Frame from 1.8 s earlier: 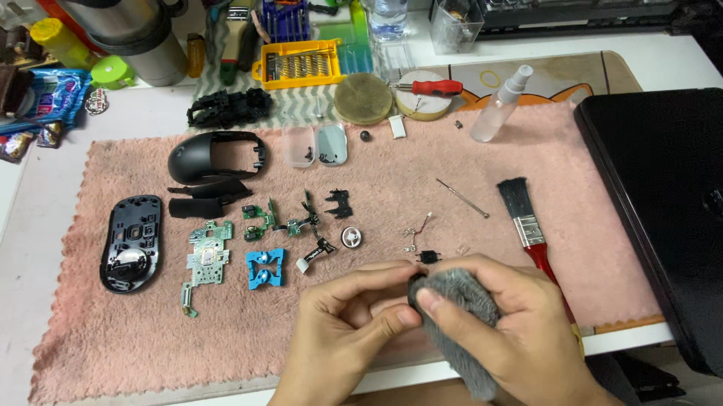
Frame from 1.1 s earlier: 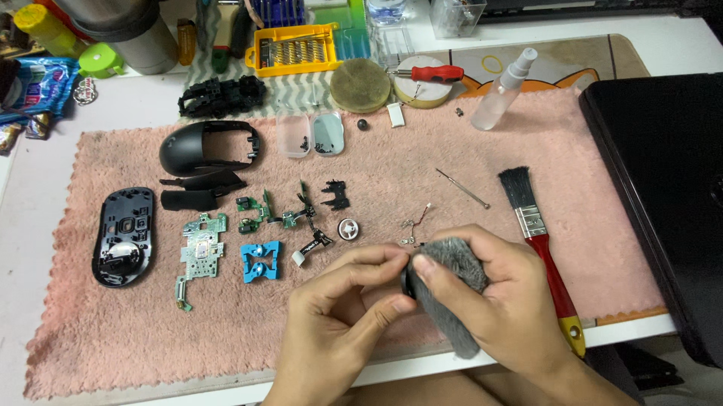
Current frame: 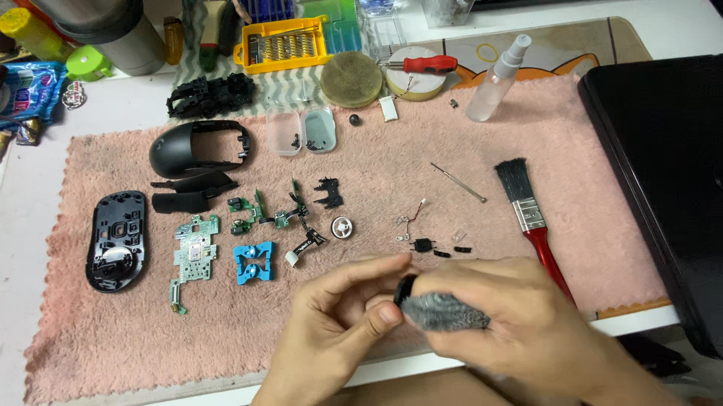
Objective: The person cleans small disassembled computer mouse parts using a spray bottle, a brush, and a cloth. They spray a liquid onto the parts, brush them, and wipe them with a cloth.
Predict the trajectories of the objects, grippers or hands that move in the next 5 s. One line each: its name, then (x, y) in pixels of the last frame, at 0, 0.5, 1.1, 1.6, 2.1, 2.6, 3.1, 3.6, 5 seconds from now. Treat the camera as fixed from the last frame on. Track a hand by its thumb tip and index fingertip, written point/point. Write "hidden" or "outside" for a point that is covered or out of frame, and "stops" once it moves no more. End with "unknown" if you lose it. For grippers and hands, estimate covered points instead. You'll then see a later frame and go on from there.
round black plastic cover: (403, 292) (399, 285) (401, 287) (401, 286) (401, 277) (406, 301) (392, 282) (399, 287) (392, 293)
gray cleaning cloth: (443, 312) (502, 292) (446, 291) (446, 299) (504, 288) (457, 311) (503, 292) (448, 306) (457, 299)
left hand: (400, 311)/(407, 263) (381, 305)/(396, 246) (404, 313)/(398, 259) (405, 308)/(351, 236) (380, 295)/(390, 242) (411, 317)/(386, 267) (373, 296)/(359, 214) (399, 300)/(410, 261) (407, 330)/(388, 279)
right hand: (419, 327)/(420, 315) (461, 282)/(477, 264) (407, 281)/(422, 273) (410, 277)/(458, 301) (468, 264)/(477, 260) (426, 285)/(467, 305) (469, 252)/(499, 262) (413, 288)/(430, 293) (420, 291)/(428, 271)

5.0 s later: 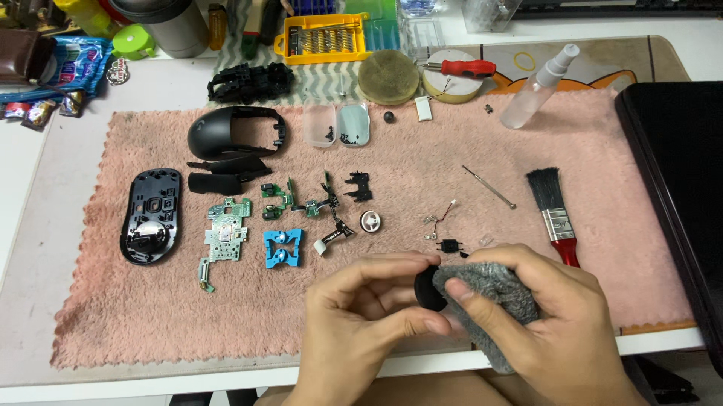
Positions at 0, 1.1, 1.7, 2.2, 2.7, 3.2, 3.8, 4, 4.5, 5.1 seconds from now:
round black plastic cover: (428, 289) (413, 259) (421, 269) (417, 259) (419, 257) (428, 272) (426, 271) (395, 199) (393, 151) (394, 151)
gray cleaning cloth: (491, 300) (480, 284) (487, 281) (484, 274) (494, 268) (537, 236) (546, 238) (618, 209) (656, 204) (630, 200)
left hand: (442, 326)/(425, 274) (420, 282)/(416, 245) (425, 293)/(427, 254) (422, 284)/(416, 242) (418, 281)/(410, 240) (413, 286)/(428, 246) (411, 293)/(425, 233) (406, 223)/(389, 147) (385, 166)/(408, 114) (451, 264)/(461, 237)
right hand: (454, 290)/(462, 270) (433, 277)/(433, 256) (441, 278)/(440, 259) (438, 275)/(445, 256) (444, 260)/(449, 243) (498, 215)/(509, 205) (522, 213)/(537, 204) (597, 175)/(617, 169) (619, 176)/(630, 166) (591, 182)/(607, 198)

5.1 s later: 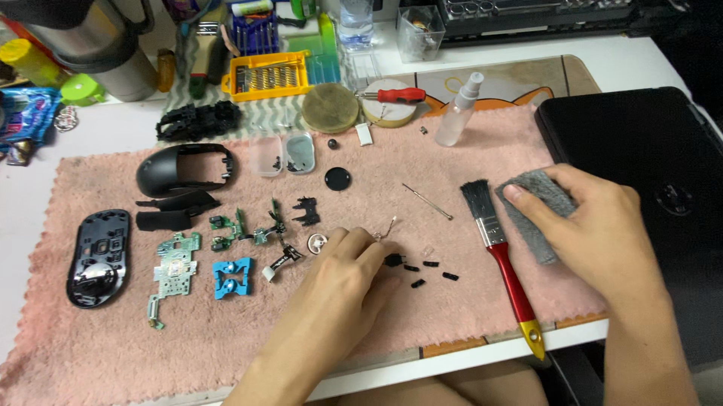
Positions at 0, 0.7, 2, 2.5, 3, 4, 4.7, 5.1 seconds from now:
red-handled paintbrush: (502, 258) (504, 260) (532, 296) (540, 313) (529, 321) (526, 310) (505, 320) (515, 301)
small black switch module with pins: (393, 259) (393, 261) (395, 285) (394, 295) (393, 305) hidden (388, 307) (375, 299)
left hand: (393, 281)/(400, 255) (396, 279)/(401, 246) (388, 303)/(391, 278) (398, 333)/(394, 306) (394, 326)/(396, 296) (393, 325)/(395, 304) (388, 327)/(390, 306) (403, 341)/(406, 321)
right hand: (512, 193)/(529, 206) (512, 262)/(480, 252) (475, 304)/(478, 274) (438, 323)/(441, 304) (427, 336)/(425, 309) (424, 305)/(427, 300) (411, 325)/(413, 325) (416, 302)/(418, 297)

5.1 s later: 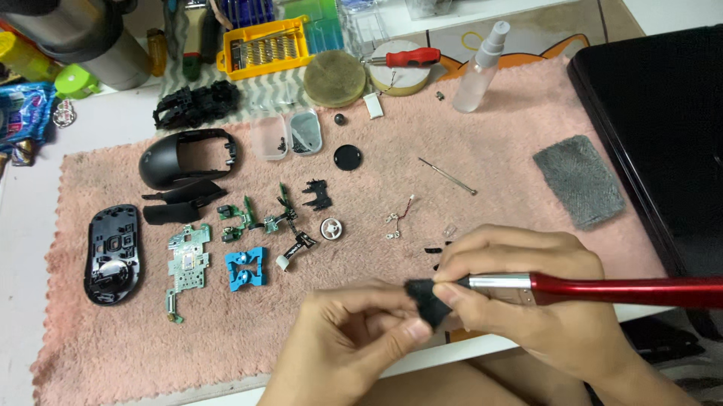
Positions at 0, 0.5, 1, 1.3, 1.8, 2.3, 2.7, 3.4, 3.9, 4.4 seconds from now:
red-handled paintbrush: (554, 289) (544, 326) (598, 304) (591, 320) (569, 315) (546, 310) (545, 295) (529, 284) (532, 295) (623, 283)
small black switch module with pins: (396, 288) (379, 278) (392, 294) (412, 291) (421, 287) hidden hidden hidden (395, 273) (401, 294)
left hand: (428, 332)/(430, 311) (370, 298)/(386, 274) (377, 316)/(403, 287) (410, 313)/(401, 299) (411, 315)/(421, 284) (399, 300)/(404, 278) (399, 294)/(408, 276) (391, 290)/(394, 272) (390, 290)/(396, 270) (387, 306)/(418, 290)
right hand: (440, 292)/(442, 286) (425, 335)/(431, 327) (471, 311)/(474, 290) (460, 308)/(469, 296) (438, 304)/(449, 287) (427, 297)/(432, 289) (429, 281)/(435, 274) (418, 277)/(422, 277) (426, 291)/(421, 290) (485, 277)/(491, 262)

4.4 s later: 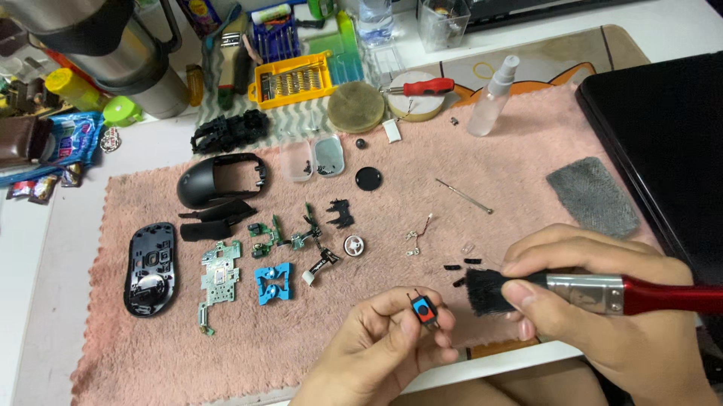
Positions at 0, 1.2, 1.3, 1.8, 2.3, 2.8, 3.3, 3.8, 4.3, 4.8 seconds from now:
red-handled paintbrush: (644, 297) (572, 342) (595, 338) (558, 346) (554, 349) (552, 325) (608, 254) (606, 247) (569, 234) (483, 219)
small black switch module with pins: (424, 310) (427, 292) (423, 289) (433, 290) (438, 294) (435, 288) (426, 288) (419, 287) stops
left hand: (413, 320)/(441, 306) (430, 309)/(414, 286) (428, 305)/(412, 280) (425, 306)/(427, 282) (432, 311)/(433, 291) (430, 303)/(434, 288) (431, 303)/(428, 302) (395, 220)/(423, 221) (381, 210)/(399, 216) (387, 195)/(391, 198)
right hand: (508, 291)/(514, 277) (452, 312)/(455, 305) (469, 312)/(470, 299) (444, 313)/(446, 309) (444, 301)/(452, 300) (444, 298)/(455, 297) (501, 245)/(507, 247) (504, 254)/(509, 230) (500, 234)/(486, 216) (416, 209)/(419, 206)

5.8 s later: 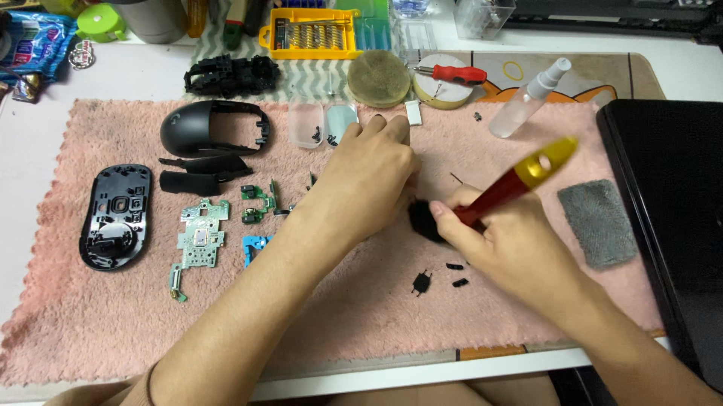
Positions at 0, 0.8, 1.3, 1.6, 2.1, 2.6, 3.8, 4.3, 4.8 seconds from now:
red-handled paintbrush: (488, 200) (599, 177) (526, 174) (493, 170) (524, 158) (623, 162) (694, 239) (636, 256) (667, 342)
thin wire with metal contacts: hidden (453, 168) (405, 226) (411, 231) (419, 226) (426, 232) hidden (469, 239) (452, 237)
left hand: (408, 187)/(403, 181) (426, 157)/(411, 170) (395, 233)/(377, 241) (391, 237)/(378, 249) (395, 234)/(380, 248) (402, 246)/(381, 260) (473, 232)/(482, 236) (434, 256)/(433, 240) (415, 277)/(418, 256)
right hand: (439, 211)/(466, 240) (551, 152)/(536, 182) (453, 187)/(444, 207) (441, 194)/(446, 221) (453, 176)/(452, 195) (557, 149)/(544, 189) (636, 216)/(599, 217) (525, 260)/(548, 245) (517, 318)/(527, 302)

